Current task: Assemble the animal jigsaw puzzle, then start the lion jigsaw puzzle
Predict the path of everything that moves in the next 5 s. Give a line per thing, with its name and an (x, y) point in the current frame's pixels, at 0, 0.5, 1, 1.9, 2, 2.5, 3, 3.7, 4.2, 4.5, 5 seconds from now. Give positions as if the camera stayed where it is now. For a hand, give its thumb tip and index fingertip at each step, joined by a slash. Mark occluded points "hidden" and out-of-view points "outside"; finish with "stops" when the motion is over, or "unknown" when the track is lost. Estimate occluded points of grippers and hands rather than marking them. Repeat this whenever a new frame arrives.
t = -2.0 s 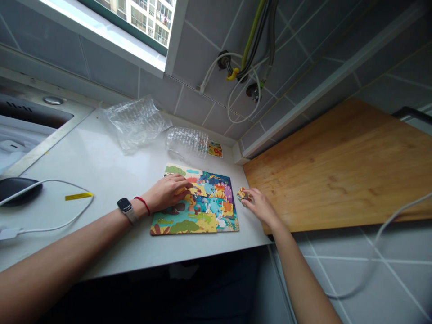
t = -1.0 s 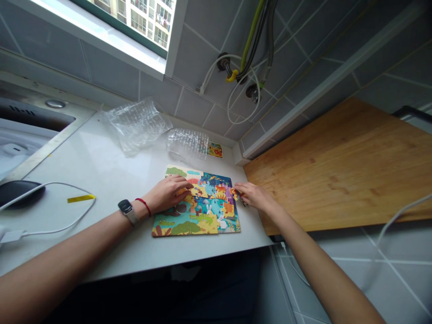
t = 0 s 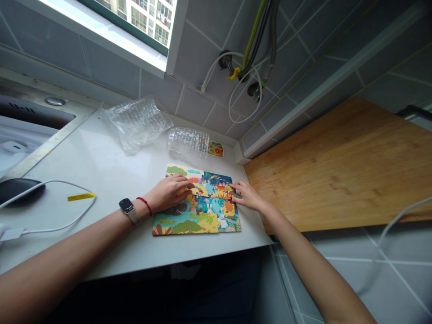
yellow puzzle piece with red grass: (224, 192) (223, 192) (223, 193) (222, 193) (222, 193) (222, 193) (222, 193) (223, 196) (225, 201) (222, 220) (223, 217)
left hand: (191, 190)/(193, 191) (192, 190)/(193, 190) (191, 190)/(193, 191) (192, 190)/(193, 191) (192, 191)/(194, 192) (213, 218)/(219, 212) (230, 248)/(235, 230) (222, 203)/(228, 196) (227, 203)/(231, 193) (226, 221)/(230, 215) (225, 220)/(229, 216)
right hand: (232, 200)/(227, 185) (232, 200)/(226, 187) (232, 202)/(228, 189) (222, 211)/(225, 193) (218, 218)/(224, 197) (227, 220)/(229, 202) (237, 216)/(233, 206) (233, 224)/(233, 207) (233, 223)/(232, 207) (233, 222)/(233, 207) (232, 223)/(232, 210)

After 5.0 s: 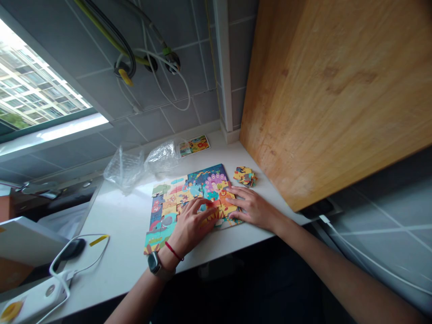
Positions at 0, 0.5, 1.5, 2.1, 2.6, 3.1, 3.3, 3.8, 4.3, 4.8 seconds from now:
puzzle piece with explorer figure: (244, 175) (244, 175) (244, 174) (211, 174) (184, 206) (179, 209) (181, 210) (184, 211) (186, 209) (187, 209)
left hand: (215, 217)/(219, 210) (216, 216)/(219, 209) (237, 179)/(246, 164) (214, 180)/(223, 168) (170, 202)/(188, 198) (183, 214)/(185, 201) (180, 214)/(186, 206) (178, 219)/(187, 214) (180, 230)/(188, 215) (186, 247)/(191, 214)

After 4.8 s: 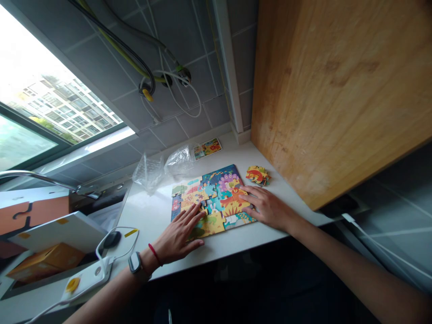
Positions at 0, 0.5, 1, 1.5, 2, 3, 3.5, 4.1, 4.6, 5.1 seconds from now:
yellow puzzle piece with red grass: (232, 208) (232, 208) (232, 208) (232, 208) (232, 208) (232, 208) (232, 208) (234, 216) (236, 217) (231, 219)
left hand: (203, 242)/(206, 212) (203, 241)/(207, 210) (201, 235)/(206, 212) (204, 236)/(207, 211) (202, 233)/(206, 211) (211, 230)/(214, 215) (212, 232)/(217, 218) (217, 233)/(218, 216) (229, 226)/(226, 203) (223, 230)/(225, 209)
right hand: (243, 207)/(238, 198) (244, 207)/(237, 198) (244, 208)/(237, 198) (244, 208)/(237, 198) (243, 207)/(237, 198) (243, 209)/(238, 198) (243, 212)/(239, 200) (247, 218)/(242, 207) (245, 221)/(239, 207) (245, 227)/(239, 215)

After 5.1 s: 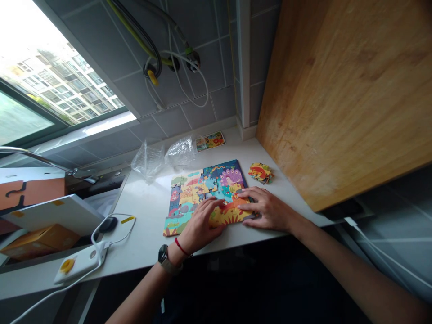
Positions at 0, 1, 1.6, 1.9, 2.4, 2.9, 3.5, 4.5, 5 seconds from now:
left hand: (222, 224)/(225, 203) (225, 224)/(228, 213) (225, 222)/(231, 219) (222, 223)/(231, 218) (216, 228)/(222, 217) (174, 236)/(162, 214) (174, 234)/(165, 215) (177, 235)/(167, 216) (187, 215)/(192, 205)
right hand: (244, 222)/(239, 211) (244, 220)/(240, 210) (245, 222)/(240, 213) (245, 223)/(238, 212) (244, 224)/(238, 213) (246, 223)/(240, 210) (255, 220)/(243, 202) (255, 222)/(242, 199) (257, 184)/(257, 167)

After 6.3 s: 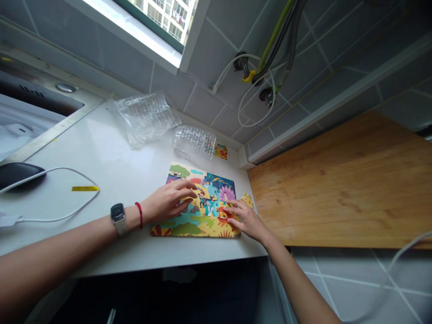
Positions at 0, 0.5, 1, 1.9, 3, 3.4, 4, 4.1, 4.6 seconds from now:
mostly yellow puzzle piece: (246, 200) (246, 200) (246, 200) (246, 200) (227, 209) (217, 210) (214, 210) stops
right hand: (229, 219)/(222, 210) (227, 217)/(218, 211) (228, 214)/(224, 207) (233, 216)/(230, 209) (232, 218)/(227, 205) (219, 220)/(221, 205) (216, 218)/(216, 204) (216, 218)/(215, 203) (215, 215)/(213, 201)

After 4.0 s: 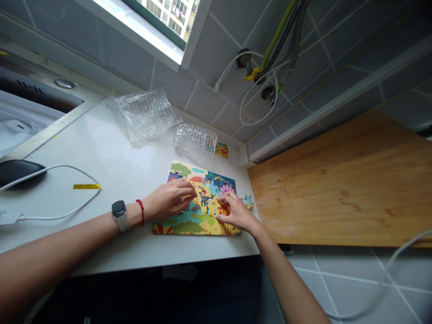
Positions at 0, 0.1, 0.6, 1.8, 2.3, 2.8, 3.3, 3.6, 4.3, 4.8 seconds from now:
left hand: (193, 198)/(196, 200) (193, 197)/(196, 200) (193, 198)/(196, 201) (194, 196)/(195, 200) (190, 190)/(193, 192) (183, 176)/(182, 176) (188, 182)/(186, 184) (189, 182)/(186, 185) (253, 209)/(256, 199) (252, 214)/(252, 200)
right hand: (217, 216)/(217, 203) (217, 216)/(216, 202) (216, 214)/(214, 199) (202, 233)/(212, 202) (225, 241)/(233, 221) (247, 245)/(240, 239) (248, 249)/(242, 242) (252, 248)/(246, 244) stops

